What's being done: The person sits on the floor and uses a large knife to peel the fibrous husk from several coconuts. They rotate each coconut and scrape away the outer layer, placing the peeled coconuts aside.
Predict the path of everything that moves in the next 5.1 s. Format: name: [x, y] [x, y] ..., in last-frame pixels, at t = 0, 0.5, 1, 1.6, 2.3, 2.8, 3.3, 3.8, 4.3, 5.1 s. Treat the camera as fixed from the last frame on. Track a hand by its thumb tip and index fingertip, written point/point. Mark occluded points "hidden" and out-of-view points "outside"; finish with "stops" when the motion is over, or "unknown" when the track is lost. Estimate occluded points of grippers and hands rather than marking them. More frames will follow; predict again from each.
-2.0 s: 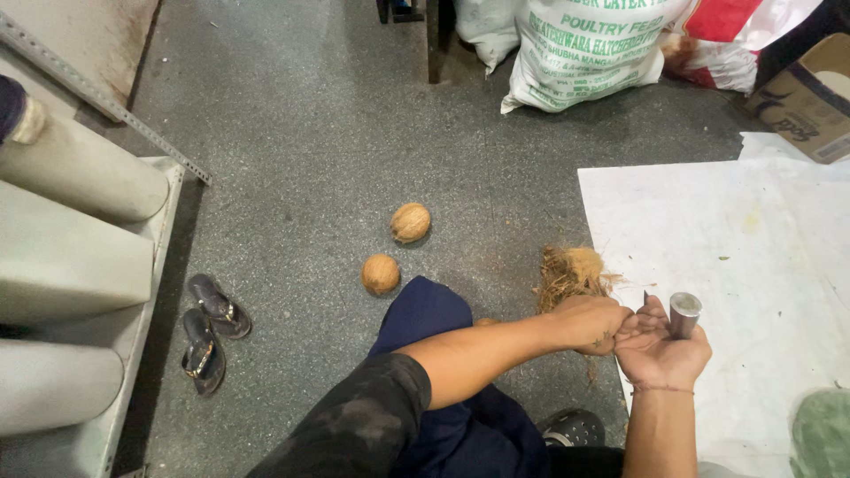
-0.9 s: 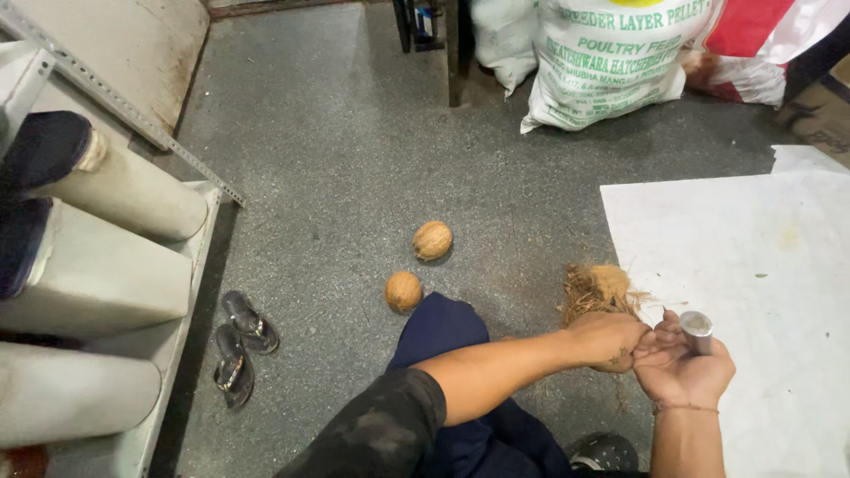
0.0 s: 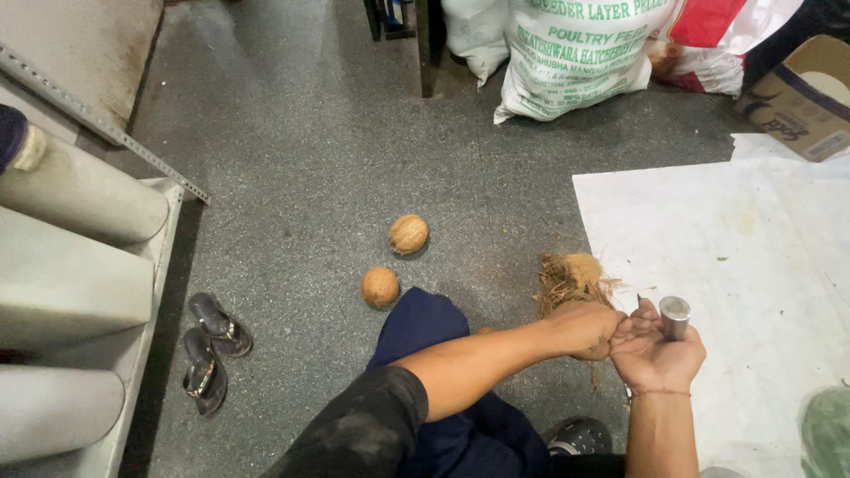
large steel knife: [667, 315] [669, 317] [668, 318] [662, 323] [634, 366] [568, 408] [518, 350] [509, 327] [545, 344] [542, 343]
round brown coconut: [483, 331] [483, 331] [483, 331] [483, 331] [483, 331] [493, 324] [494, 303] [489, 318] [432, 281] [408, 292]
oval brown coconut: [408, 234] [408, 234] [408, 234] [408, 234] [408, 234] [408, 234] [408, 234] [408, 234] [408, 234] [481, 273]
left hand: [598, 341]/[607, 339] [607, 343]/[613, 338] [599, 343]/[607, 339] [606, 340]/[608, 339] [401, 263]/[396, 260] [495, 376]/[498, 327] [493, 340]/[482, 294] [486, 348]/[482, 298] [436, 307]/[434, 263] [465, 260]/[478, 291]
right hand: [675, 320]/[651, 304] [677, 321]/[651, 307] [676, 322]/[651, 306] [673, 328]/[652, 311] [610, 414]/[601, 434] [563, 447]/outside [530, 386]/[528, 425] [515, 361]/[510, 401] [550, 378]/[539, 410] [546, 382]/[530, 413]

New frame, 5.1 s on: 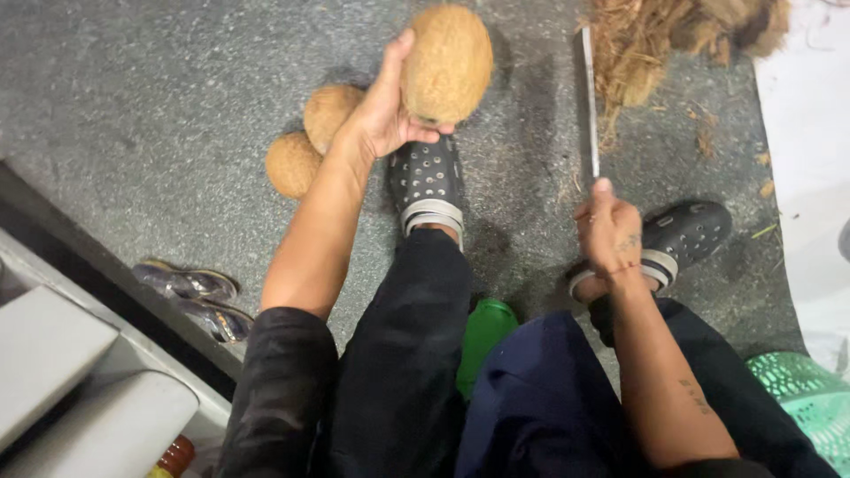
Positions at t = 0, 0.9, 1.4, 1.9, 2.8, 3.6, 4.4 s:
large steel knife: [587, 113] [524, 111] [517, 131] [514, 81] [508, 137] [514, 80] [519, 77]
oval brown coconut: [446, 65] [478, 81] [486, 80] [478, 92] [477, 93] [482, 76] [494, 99]
left hand: [403, 37]/[453, 68] [490, 95]/[434, 45] [488, 111]/[452, 39] [489, 133]/[444, 57] [471, 94]/[436, 62] [469, 86]/[439, 51] [497, 141]/[463, 70]
right hand: [602, 184]/[580, 223] [555, 181]/[549, 212] [552, 196]/[552, 216] [556, 142]/[560, 136] [548, 214]/[546, 190] [547, 154]/[540, 133] [543, 148]/[542, 136]

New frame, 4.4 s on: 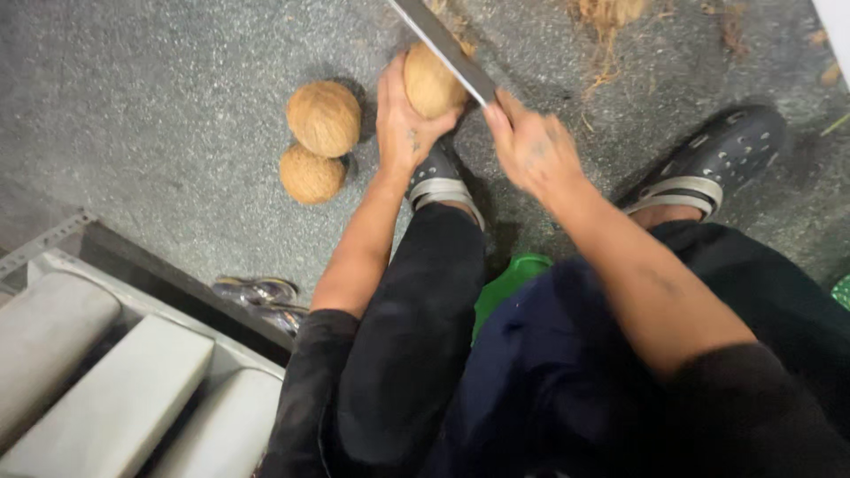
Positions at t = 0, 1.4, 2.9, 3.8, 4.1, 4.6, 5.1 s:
large steel knife: [448, 50] [463, 87] [481, 122] [424, 75] [484, 91] [460, 102] [509, 78]
oval brown coconut: [436, 78] [443, 119] [453, 104] [444, 96] [454, 101] [446, 139] [437, 98]
left hand: [456, 118]/[400, 60] [467, 138]/[408, 71] [466, 138]/[416, 78] [470, 136]/[407, 83] [477, 157]/[412, 92] [480, 148]/[413, 83] [439, 100]/[404, 69]
right hand: [490, 113]/[496, 101] [512, 123]/[513, 112] [532, 172]/[536, 150] [482, 128]/[491, 110] [539, 162]/[542, 147] [504, 124]/[506, 122] [554, 145]/[551, 134]

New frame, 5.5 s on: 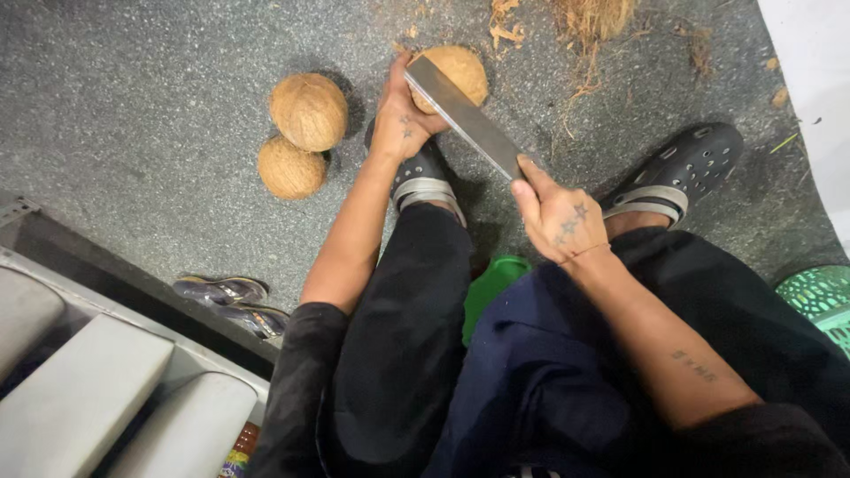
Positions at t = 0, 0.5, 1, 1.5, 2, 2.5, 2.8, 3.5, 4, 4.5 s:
large steel knife: [467, 122] [439, 44] [482, 126] [499, 66] [474, 97] [428, 76] [491, 81] [421, 69] [460, 135] [472, 114]
oval brown coconut: [449, 80] [447, 74] [450, 72] [456, 84] [463, 90] [447, 116] [456, 103] [444, 117] [434, 87] [435, 91]
left hand: [460, 115]/[410, 50] [470, 104]/[413, 56] [464, 98]/[407, 36] [476, 118]/[419, 40] [482, 132]/[426, 80] [472, 144]/[417, 86] [477, 130]/[424, 67] [465, 152]/[406, 92] [446, 122]/[394, 63] [452, 133]/[393, 65]
right hand: [518, 185]/[525, 156] [482, 100]/[496, 82] [530, 184]/[537, 155] [539, 117]/[540, 111] [520, 153]/[522, 133] [480, 122]/[485, 107] [534, 135]/[540, 137] [460, 120]/[468, 109] [509, 200]/[520, 166] [528, 181]/[530, 155]

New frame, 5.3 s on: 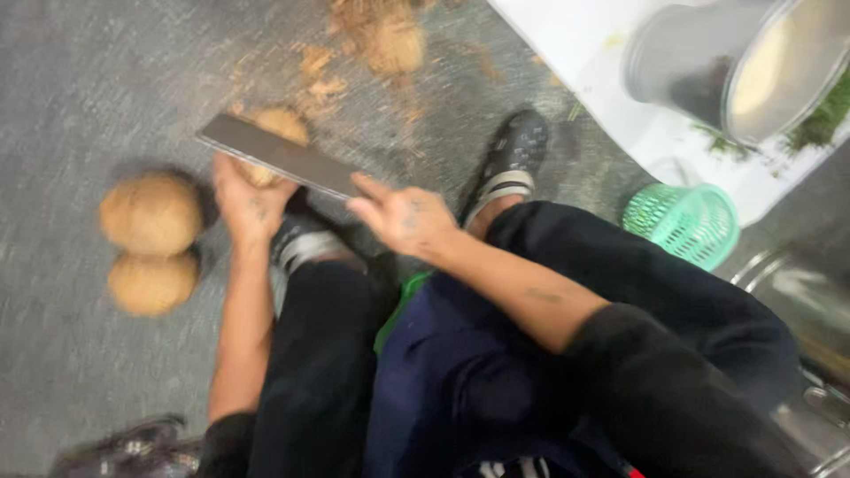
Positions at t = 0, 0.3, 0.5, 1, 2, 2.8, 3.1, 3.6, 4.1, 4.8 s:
large steel knife: [283, 158] [274, 124] [309, 157] [298, 142] [310, 128] [281, 133] [325, 132] [400, 49] [337, 44] [402, 71]
oval brown coconut: [271, 143] [289, 151] [292, 150] [291, 178] [268, 126] [282, 176] [260, 188] [247, 156] [247, 160] [286, 142]
left hand: [300, 170]/[239, 133] [312, 167]/[257, 137] [301, 169]/[259, 149] [319, 176]/[266, 144] [308, 159]/[219, 121] [328, 205]/[259, 145] [305, 211]/[224, 164] [297, 177]/[201, 160] [297, 178]/[202, 163] [260, 149]/[265, 148]
right hand: [359, 205]/[362, 177] [334, 169]/[341, 146] [377, 205]/[378, 179] [354, 171]/[365, 171] [382, 174]/[381, 153] [332, 170]/[335, 158] [337, 161]/[344, 157] [440, 111]/[445, 158] [373, 69]/[383, 121] [451, 129]/[457, 169]

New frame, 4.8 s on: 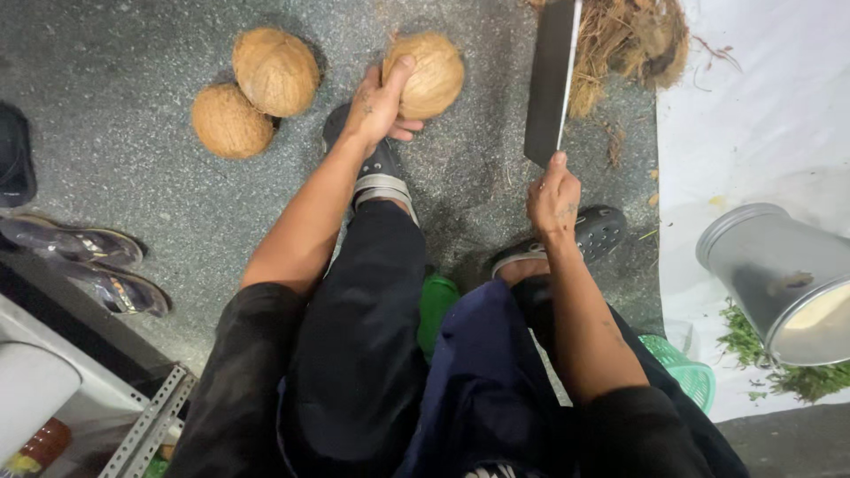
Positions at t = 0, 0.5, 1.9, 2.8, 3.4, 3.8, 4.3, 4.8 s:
large steel knife: [552, 85] [460, 117] [482, 84] [453, 102] [456, 81] [457, 124] [428, 59] [463, 93]
oval brown coconut: [424, 76] [430, 68] [412, 75] [430, 82] [435, 109] [437, 84] [433, 90] [446, 87]
left hand: [407, 66]/[395, 67] [438, 116]/[397, 32] [425, 119]/[401, 28] [434, 123]/[404, 40] [444, 143]/[422, 56] [438, 130]/[409, 48] [436, 134]/[411, 54] [445, 131]/[423, 54]
right hand: [559, 158]/[536, 192] [496, 185]/[503, 165] [505, 159]/[498, 173] [489, 169]/[494, 153] [492, 134]/[492, 132] [485, 186]/[496, 166] [466, 126]/[469, 123] [481, 149]/[486, 146]

